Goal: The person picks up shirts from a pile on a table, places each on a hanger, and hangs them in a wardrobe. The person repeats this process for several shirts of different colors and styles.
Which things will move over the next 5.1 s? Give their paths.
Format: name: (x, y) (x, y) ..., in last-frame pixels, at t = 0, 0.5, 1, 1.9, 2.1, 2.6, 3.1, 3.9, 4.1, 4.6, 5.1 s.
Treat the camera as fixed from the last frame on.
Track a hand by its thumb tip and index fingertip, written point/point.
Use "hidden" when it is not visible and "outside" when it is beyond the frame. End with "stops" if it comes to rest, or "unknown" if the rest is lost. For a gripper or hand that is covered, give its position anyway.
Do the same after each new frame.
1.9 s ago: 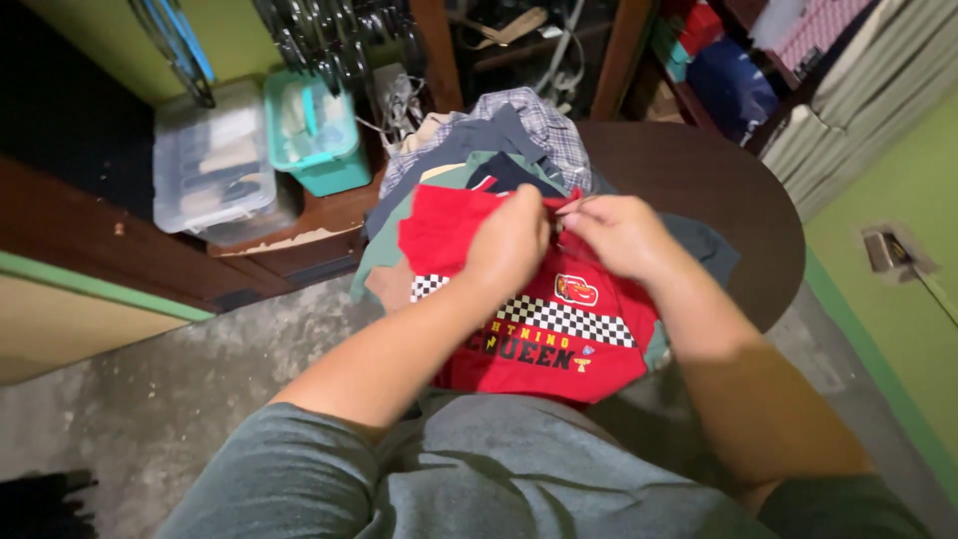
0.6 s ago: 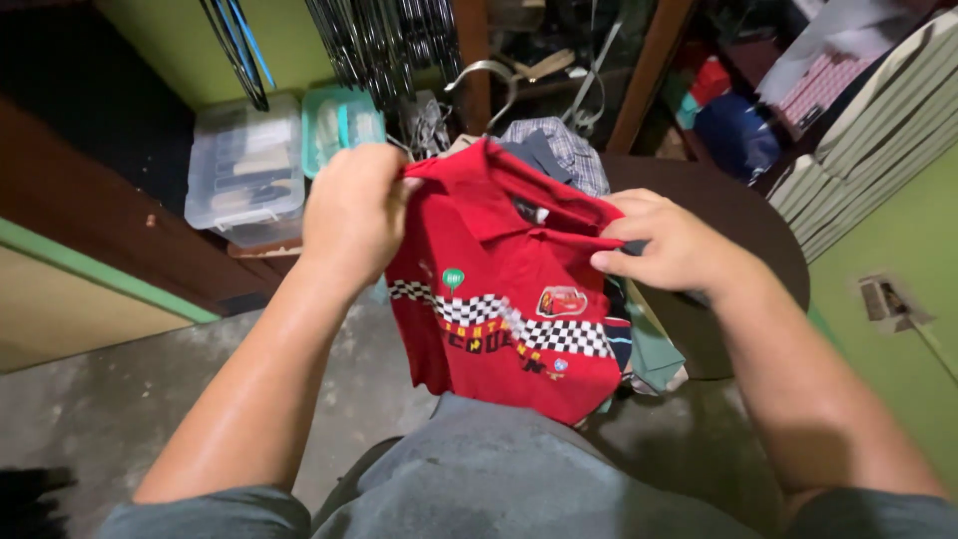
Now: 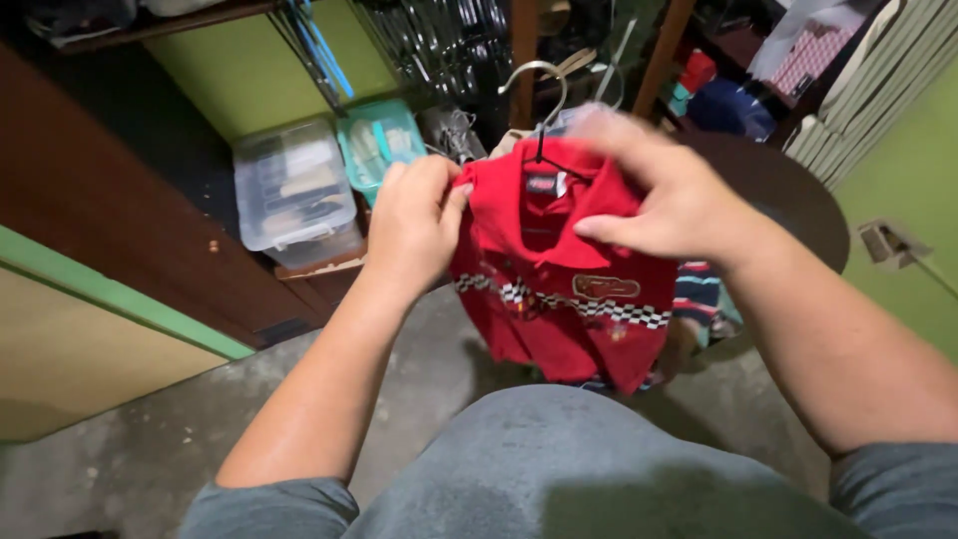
red Lightning McQueen polo shirt: (557, 277) (511, 334) (731, 373) outside outside outside outside outside outside hidden hidden
black hanger with metal hook: (540, 157) (615, 199) (907, 268) outside outside outside outside hidden hidden hidden hidden
left hand: (468, 190)/(456, 183) (444, 211)/(438, 198) (705, 202)/(699, 202) outside outside outside outside unknown
right hand: (601, 227)/(596, 148) (674, 274)/(697, 205) outside outside outside outside outside unknown

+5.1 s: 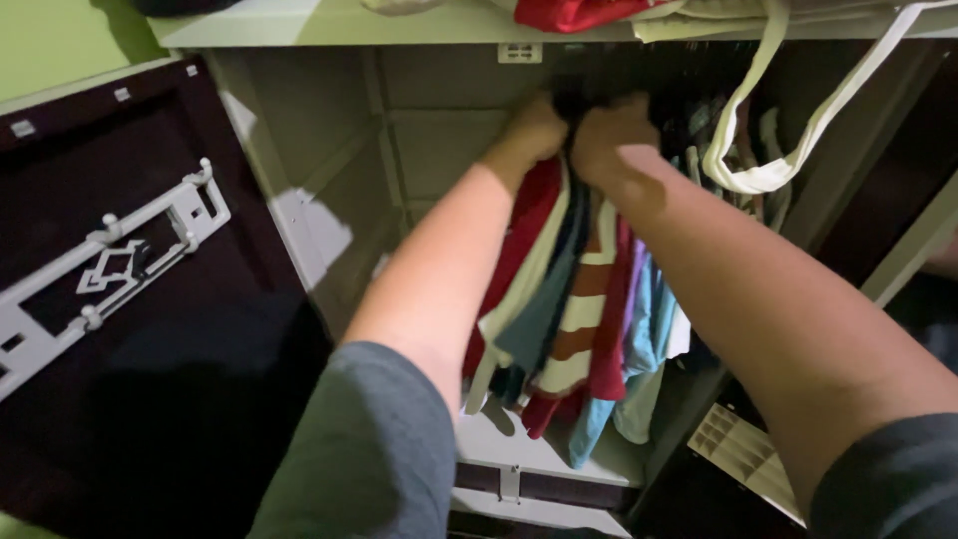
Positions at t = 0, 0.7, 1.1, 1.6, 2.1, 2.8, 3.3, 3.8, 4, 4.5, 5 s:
red Lightning McQueen polo shirt: (516, 240) (558, 141) (500, 178) (451, 229) (451, 229) hidden hidden hidden hidden hidden hidden
bunch of assorted shirts on hangers: (584, 292) (623, 277) (596, 253) (554, 277) (446, 339) (446, 339) hidden hidden hidden hidden hidden
left hand: (572, 115)/(571, 102) (576, 196)/(544, 133) (500, 286)/(472, 264) (487, 330)/(456, 275) (327, 487)/(327, 460) unknown
right hand: (581, 139)/(591, 126) (638, 178)/(637, 149) (638, 260)/(646, 240) (535, 348)/(546, 318) (317, 469)/(316, 407) unknown

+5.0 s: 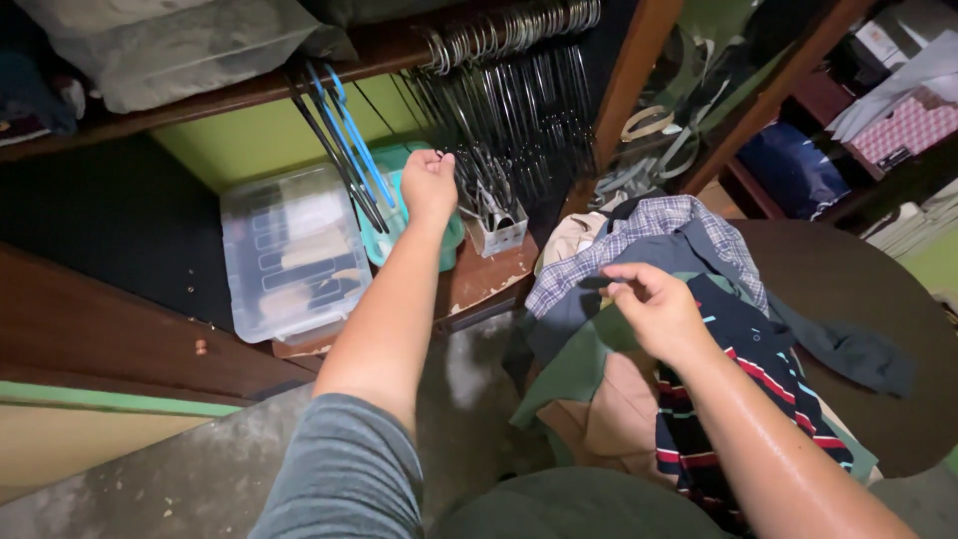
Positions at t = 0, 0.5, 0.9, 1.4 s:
navy striped polo shirt: (733, 389) (733, 389) (733, 389) (723, 428)
black hanger with metal hook: (412, 112) (601, 335) (944, 409) outside
left hand: (449, 156)/(440, 160) (585, 345)/(575, 338) (768, 385)/(763, 380) (700, 315)/(657, 303)
right hand: (613, 290)/(603, 275) (612, 349)/(607, 306) (904, 385)/(881, 370) outside

